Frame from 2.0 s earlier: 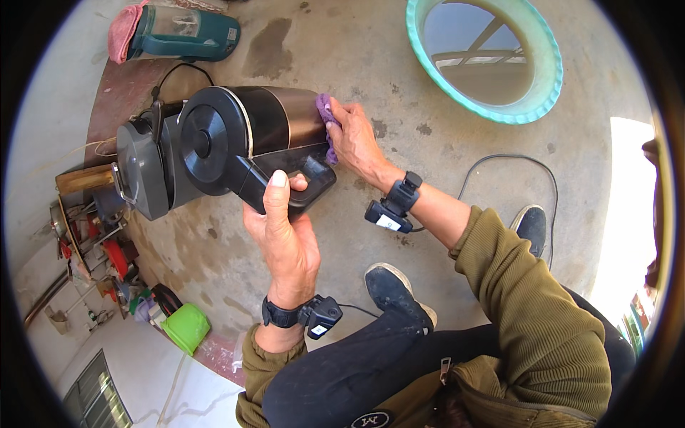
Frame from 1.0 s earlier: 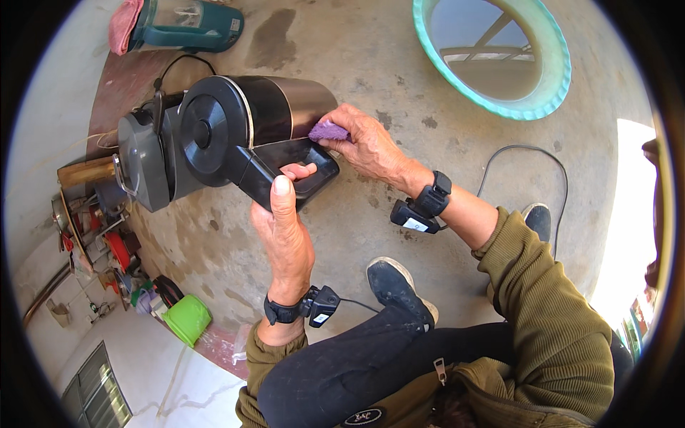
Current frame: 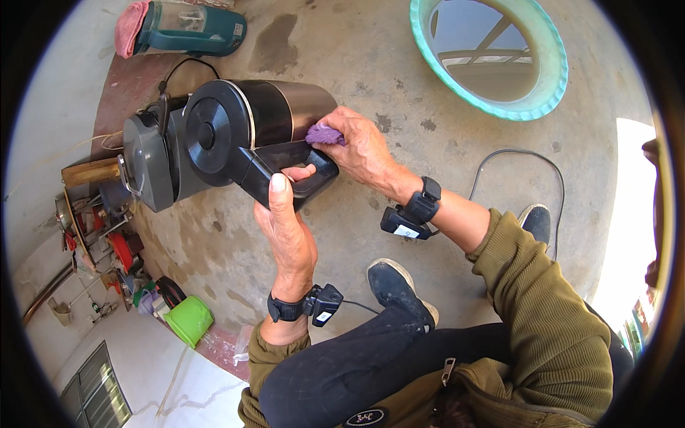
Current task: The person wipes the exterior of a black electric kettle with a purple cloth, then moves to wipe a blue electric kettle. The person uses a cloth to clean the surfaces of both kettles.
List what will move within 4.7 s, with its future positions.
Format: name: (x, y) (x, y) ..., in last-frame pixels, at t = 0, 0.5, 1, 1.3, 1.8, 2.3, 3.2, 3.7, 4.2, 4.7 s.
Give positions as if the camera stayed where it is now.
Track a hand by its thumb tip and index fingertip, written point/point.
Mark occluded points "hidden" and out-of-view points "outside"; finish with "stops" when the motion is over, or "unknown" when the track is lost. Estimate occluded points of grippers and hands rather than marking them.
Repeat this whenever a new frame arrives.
black and steel electric kettle: (260, 134) (257, 134) (260, 134) (259, 134) (260, 134) (258, 134) (246, 123) (265, 96) (275, 69) (268, 77)
purple cloth: (324, 135) (320, 133) (333, 131) (340, 112) (336, 133) (324, 135) (351, 152) (359, 30) (374, 8) (284, 19)
left hand: (271, 176)/(290, 171) (274, 177)/(295, 169) (272, 178)/(301, 170) (272, 178)/(292, 170) (272, 177)/(291, 170) (273, 177)/(290, 167) (222, 198)/(244, 188) (167, 160)/(173, 134) (232, 69)/(205, 38) (250, 85)/(225, 49)
right hand: (318, 144)/(316, 131) (310, 144)/(309, 130) (328, 137)/(334, 126) (341, 120)/(342, 112) (333, 143)/(335, 132) (314, 144)/(313, 128) (341, 166)/(310, 127) (353, 48)/(311, 13) (362, 9)/outside (309, 49)/(271, 13)

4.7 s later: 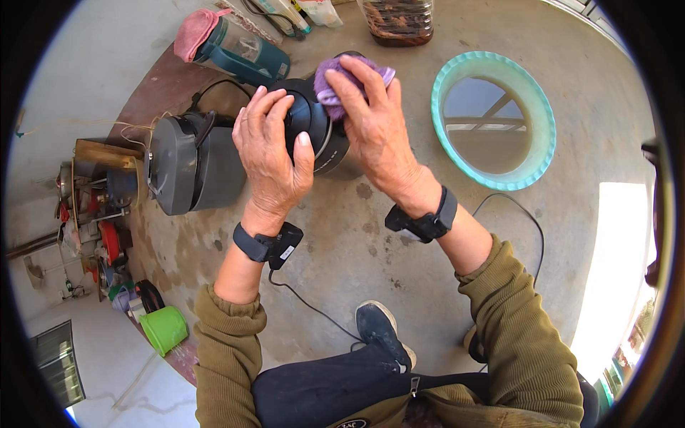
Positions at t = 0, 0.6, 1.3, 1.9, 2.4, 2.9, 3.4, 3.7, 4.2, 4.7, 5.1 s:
black and steel electric kettle: (319, 128) (334, 119) (333, 119) (330, 121) (333, 121) (336, 118) (333, 120) (330, 122) (331, 115) (320, 121) (313, 131)
purple cloth: (340, 83) (350, 104) (353, 89) (380, 130) (374, 144) (372, 103) (361, 78) (341, 72) (354, 125) (351, 86) (338, 91)
left hand: (303, 130)/(290, 94) (329, 125)/(312, 77) (334, 129)/(322, 74) (332, 127)/(321, 73) (329, 128)/(321, 71) (330, 129)/(319, 71) (332, 132)/(320, 74) (330, 131)/(316, 75) (328, 132)/(315, 74) (261, 109)/(253, 77) (236, 134)/(272, 124)
right hand: (353, 112)/(334, 77) (364, 118)/(351, 90) (365, 102)/(354, 85) (387, 136)/(375, 112) (383, 135)/(374, 122) (378, 90)/(370, 79) (367, 75)/(372, 48) (350, 106)/(335, 79) (360, 147)/(355, 117) (370, 108)/(353, 81) (357, 111)/(337, 86)

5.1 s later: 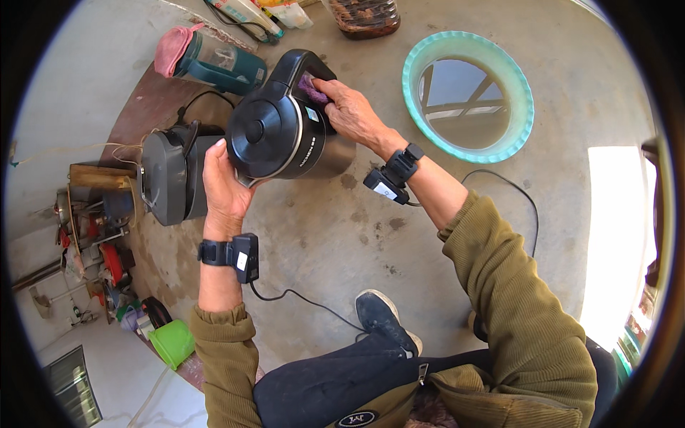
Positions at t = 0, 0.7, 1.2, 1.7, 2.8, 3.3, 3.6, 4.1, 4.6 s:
black and steel electric kettle: (291, 128) (273, 187) (294, 176) stops
purple cloth: (311, 88) (315, 165) (321, 157) (320, 155) (312, 146) (322, 145) (326, 147) (331, 190) (331, 153)
left hand: (218, 139)/(252, 126) (225, 212)/(210, 180) (291, 205)/(263, 151) stops
right hand: (332, 104)/(310, 83) (333, 189)/(316, 159) (341, 178)/(324, 153) (333, 161)/(314, 149) (311, 153)/(309, 143) (325, 145)/(325, 140) (329, 155)/(325, 148) (336, 213)/(335, 173) (343, 165)/(327, 147)

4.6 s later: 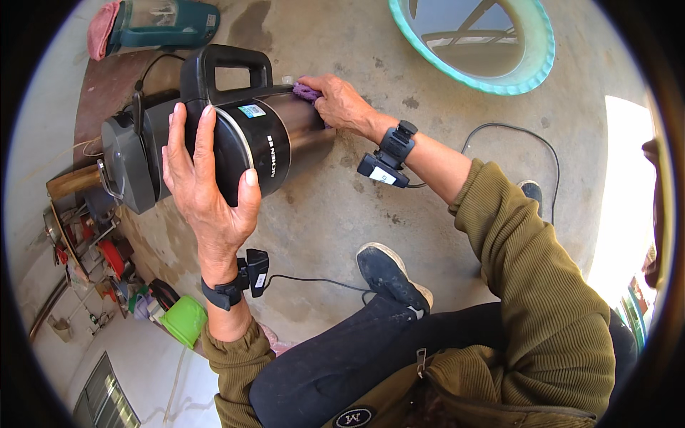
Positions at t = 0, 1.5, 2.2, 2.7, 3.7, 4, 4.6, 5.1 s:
black and steel electric kettle: (259, 131) (258, 140) (259, 140) (236, 129) (222, 142) (224, 141) (264, 137) (263, 135)
purple cloth: (306, 91) (321, 103) (317, 174) (288, 105) (332, 157) (421, 126) (458, 51) (447, 10)
left hand: (251, 170)/(210, 108) (238, 162)/(214, 103) (244, 161)/(216, 104) (255, 162)/(218, 107) (268, 151)/(228, 101) (264, 150)/(223, 102) (247, 156)/(218, 104) (249, 160)/(218, 108)
right hand: (323, 103)/(300, 84) (328, 115)/(325, 92) (317, 165)/(320, 150) (309, 119)/(293, 95) (362, 139)/(329, 125) (435, 113)/(405, 89) (451, 41)/(438, 37) (450, 11)/(447, 11)

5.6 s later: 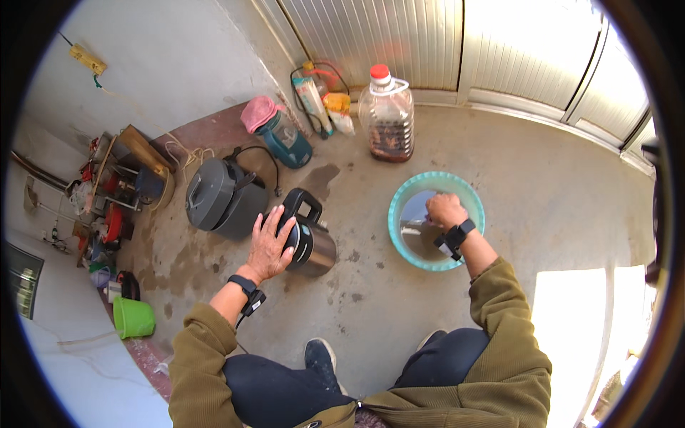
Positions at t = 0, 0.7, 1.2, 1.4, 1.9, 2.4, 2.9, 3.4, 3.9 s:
black and steel electric kettle: (304, 240) (301, 242) (287, 229) (285, 230) (284, 233) (283, 231) (282, 232) (284, 231) (303, 231)
purple cloth: (430, 217) (439, 222) (438, 232) stops
teal glass kettle with pink cloth cover: (281, 136) (281, 136) (281, 136) (281, 136) (282, 137) (289, 138) (330, 121) (319, 122) (319, 122)
right hand: (432, 215)/(432, 213) (441, 221)/(443, 218) (332, 152)/(335, 152) (294, 140)/(299, 142) (292, 150)/(279, 138) (296, 130)/(299, 138) (337, 135)/(339, 124) (302, 160)/(306, 164) (329, 210)/(339, 202)

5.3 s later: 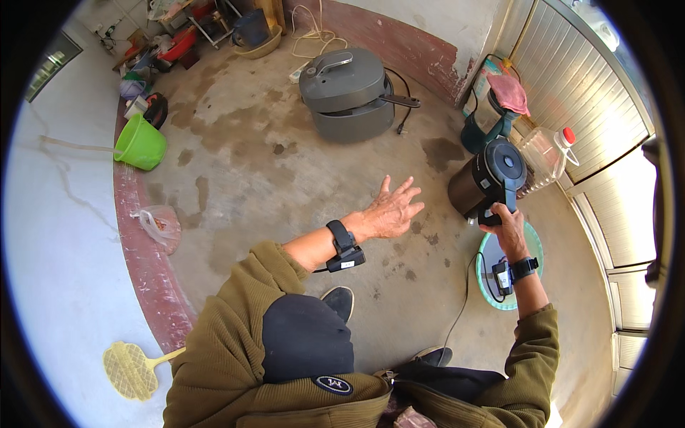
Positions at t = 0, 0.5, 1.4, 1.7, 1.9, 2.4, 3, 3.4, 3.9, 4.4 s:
purple cloth: (503, 272) (503, 272) (503, 272) (503, 272) (502, 267) (517, 266) (522, 264) (518, 270) (525, 264) (525, 268)
left hand: (403, 221)/(419, 207) (411, 233)/(424, 223) (395, 236)/(411, 228) (397, 238)/(417, 232) (395, 241)/(414, 235) (398, 243)/(420, 238) (399, 246)/(421, 242) (403, 247)/(424, 244) stops
right hand: (497, 203)/(493, 208) (494, 204)/(491, 206) (516, 245)/(518, 239) (512, 267)/(511, 262) (498, 278)/(510, 261) (518, 267)/(519, 260) (534, 253)/(526, 251) (535, 260)/(519, 252) (521, 257)/(518, 249) (527, 253)/(522, 263)

